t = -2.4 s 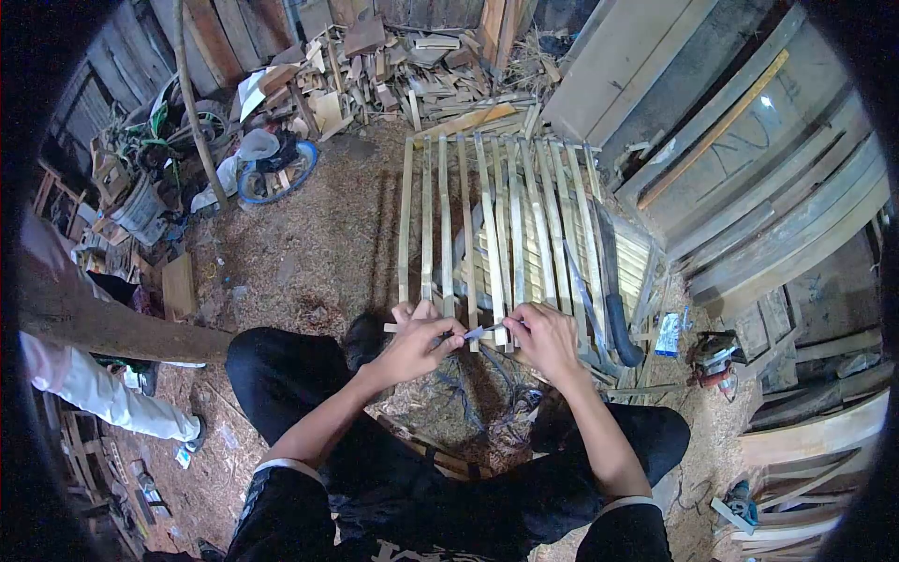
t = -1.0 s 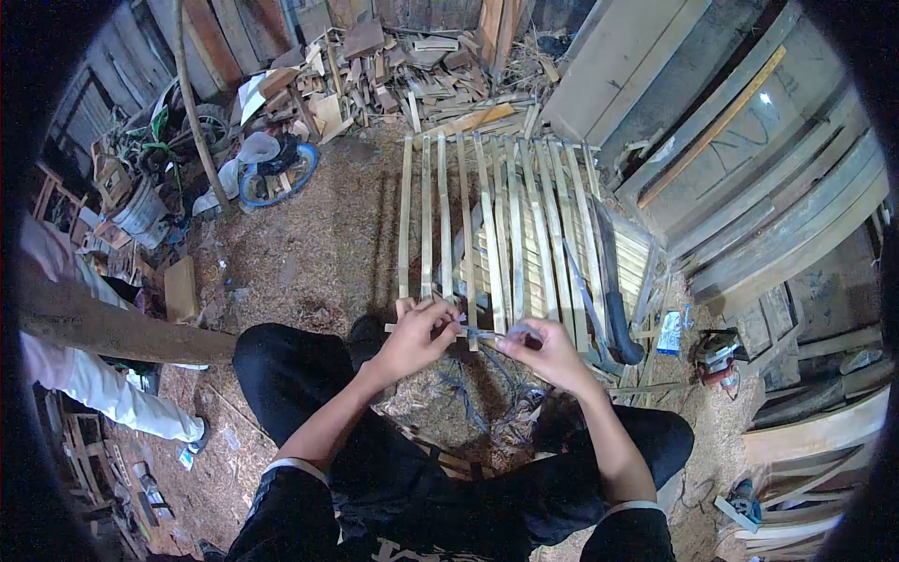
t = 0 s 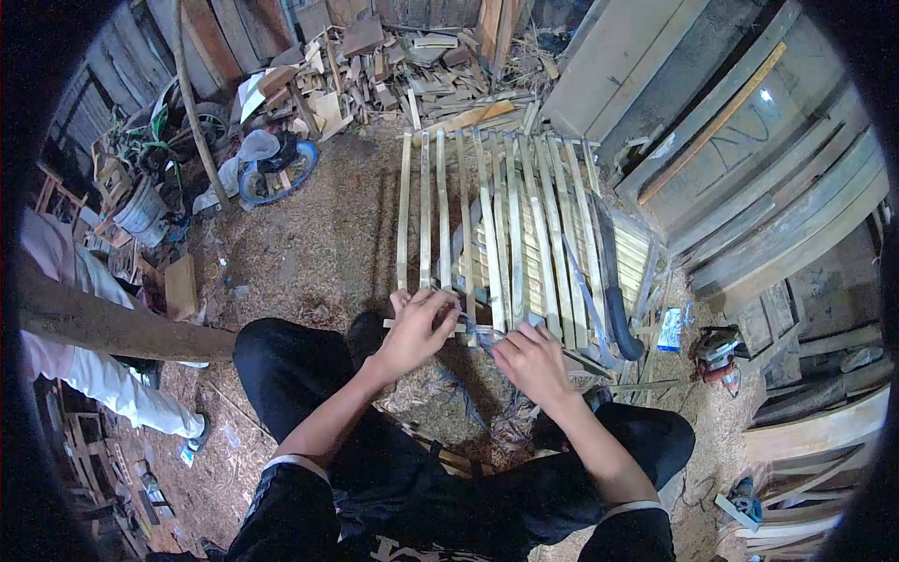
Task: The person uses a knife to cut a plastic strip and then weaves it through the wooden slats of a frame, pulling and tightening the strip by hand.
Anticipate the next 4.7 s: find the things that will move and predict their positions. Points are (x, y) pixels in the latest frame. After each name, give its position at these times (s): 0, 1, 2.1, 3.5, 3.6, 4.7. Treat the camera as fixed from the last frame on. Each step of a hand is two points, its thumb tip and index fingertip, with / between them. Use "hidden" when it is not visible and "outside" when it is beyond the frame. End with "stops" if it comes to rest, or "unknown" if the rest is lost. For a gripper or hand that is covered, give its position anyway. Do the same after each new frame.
blue-grey plastic strip: (479, 332) (473, 328) (475, 329) (472, 326) (472, 326) (479, 303)
left hand: (453, 315)/(456, 309) (456, 317)/(467, 293) (449, 305)/(458, 269) (431, 280)/(432, 250) (413, 281)/(416, 247) (484, 289)/(480, 251)
right hand: (501, 354)/(505, 353) (482, 354)/(490, 364) (479, 354)/(485, 351) (511, 306)/(519, 306) (513, 312)/(521, 315) (478, 319)/(472, 305)

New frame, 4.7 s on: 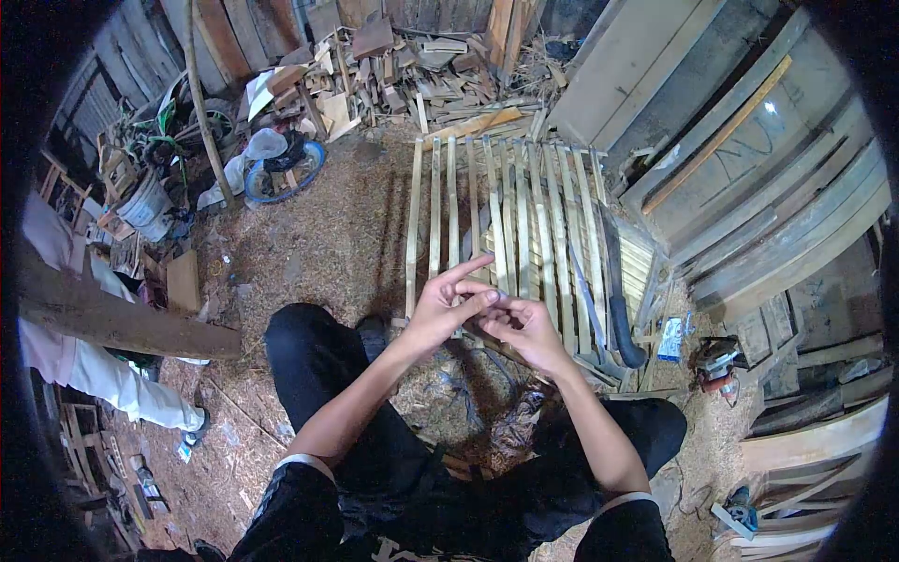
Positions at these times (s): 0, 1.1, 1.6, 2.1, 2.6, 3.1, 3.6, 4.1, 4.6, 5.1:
blue-grey plastic strip: (487, 309) (487, 307) (484, 321) (476, 333) (479, 304) (482, 318) (483, 325) (476, 324) stops
left hand: (493, 296)/(490, 258) (480, 318)/(482, 312) (478, 324)/(478, 320) (479, 307)/(473, 326) (457, 289)/(466, 297) (442, 306)/(441, 308) (468, 313)/(472, 291) (468, 323)/(466, 314) (471, 328)/(461, 325) (469, 331)/(458, 336)
right hand: (486, 325)/(479, 311) (493, 305)/(485, 302) (491, 326)/(489, 325) (494, 328)/(487, 320) (496, 318)/(497, 319) (520, 329)/(524, 327) (522, 314)/(527, 290) (496, 337)/(491, 326) (486, 326)/(491, 323) (486, 331)/(492, 332)

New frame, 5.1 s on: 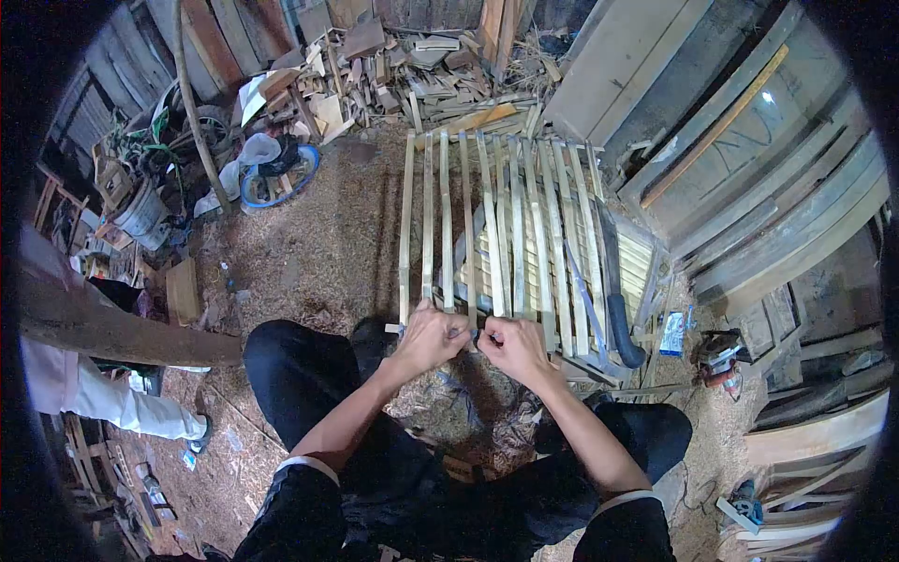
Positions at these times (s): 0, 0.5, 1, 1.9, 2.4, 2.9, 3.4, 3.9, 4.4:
blue-grey plastic strip: (473, 333) (476, 320) (477, 310) (470, 314) (467, 322) (470, 333) (472, 323) (472, 326) (470, 332)
left hand: (466, 334)/(455, 340) (473, 325)/(473, 323) (470, 322)/(475, 308) (459, 316)/(452, 291) (474, 324)/(469, 277) (468, 318)/(469, 269) (470, 321)/(482, 281) (430, 314)/(432, 311) (421, 321)/(419, 318)
right hand: (482, 334)/(488, 335) (487, 322)/(487, 318) (485, 310)/(485, 297) (482, 314)/(482, 310) (479, 318)/(477, 315) (481, 328)/(482, 321) (480, 329)/(482, 318) (496, 338)/(507, 335) (505, 339)/(514, 338)

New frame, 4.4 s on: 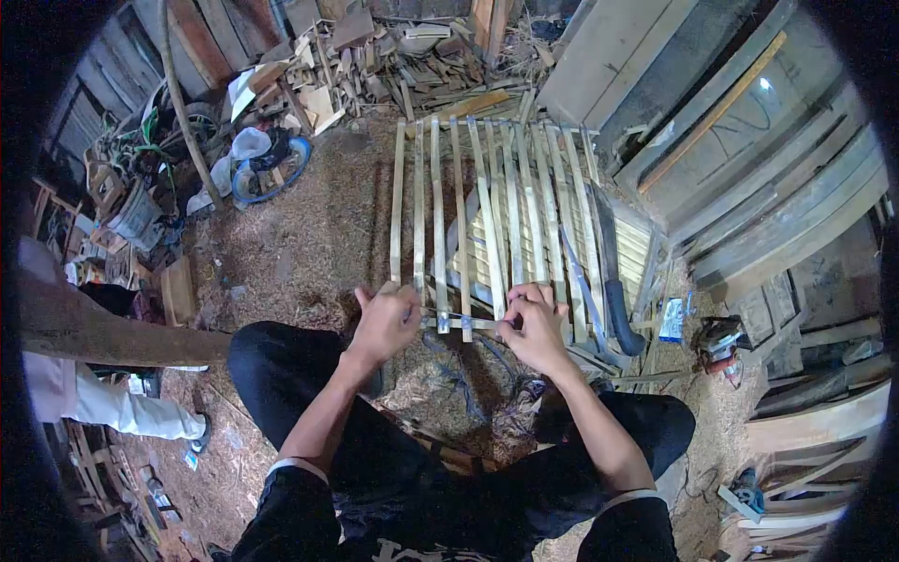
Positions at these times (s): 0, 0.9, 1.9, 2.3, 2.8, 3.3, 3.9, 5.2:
blue-grey plastic strip: (465, 322) (467, 326) (467, 326) (467, 325) (466, 326) (465, 326) (438, 302) (465, 321)
long knife with black handle: (611, 274) (611, 274) (611, 274) (611, 274) (611, 274) (611, 274) (611, 274) (514, 272)
left hand: (414, 312)/(412, 309) (460, 324)/(457, 316) (454, 326)/(452, 319) (455, 332)/(456, 313) (466, 347)/(464, 315) (462, 339)/(459, 312) (504, 323)/(515, 300) (447, 310)/(446, 300)
right hand: (501, 328)/(510, 327) (476, 327)/(487, 325) (482, 336)/(488, 328) (481, 330)/(486, 315) (477, 344)/(478, 318) (475, 334)/(476, 314) (539, 309)/(547, 288) (537, 324)/(552, 296)

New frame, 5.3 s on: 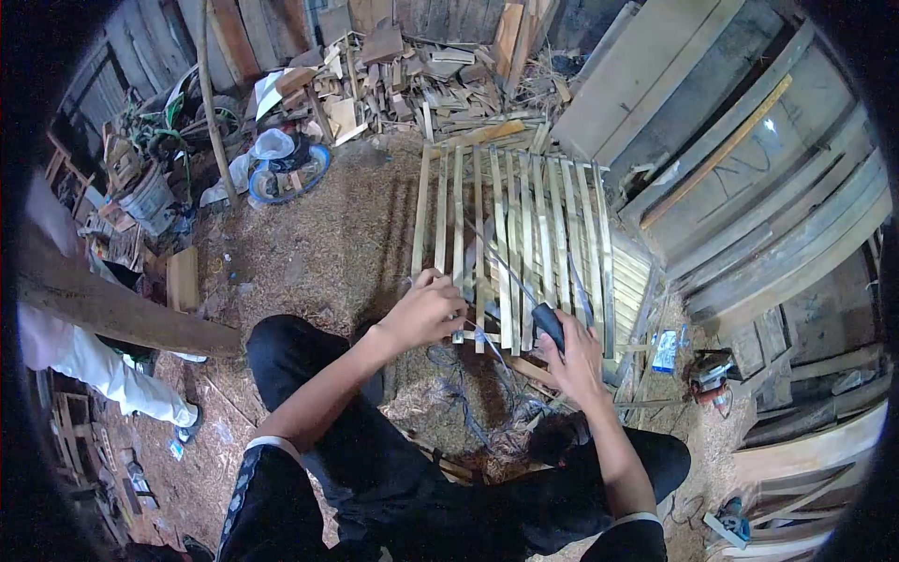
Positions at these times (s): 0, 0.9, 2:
long knife with black handle: (524, 288) (539, 305) (543, 322)
left hand: (459, 325)/(457, 315) (451, 306)/(454, 299) (473, 295)/(473, 292)
right hand: (545, 336)/(558, 311) (585, 315)/(591, 307) (569, 327)/(586, 323)

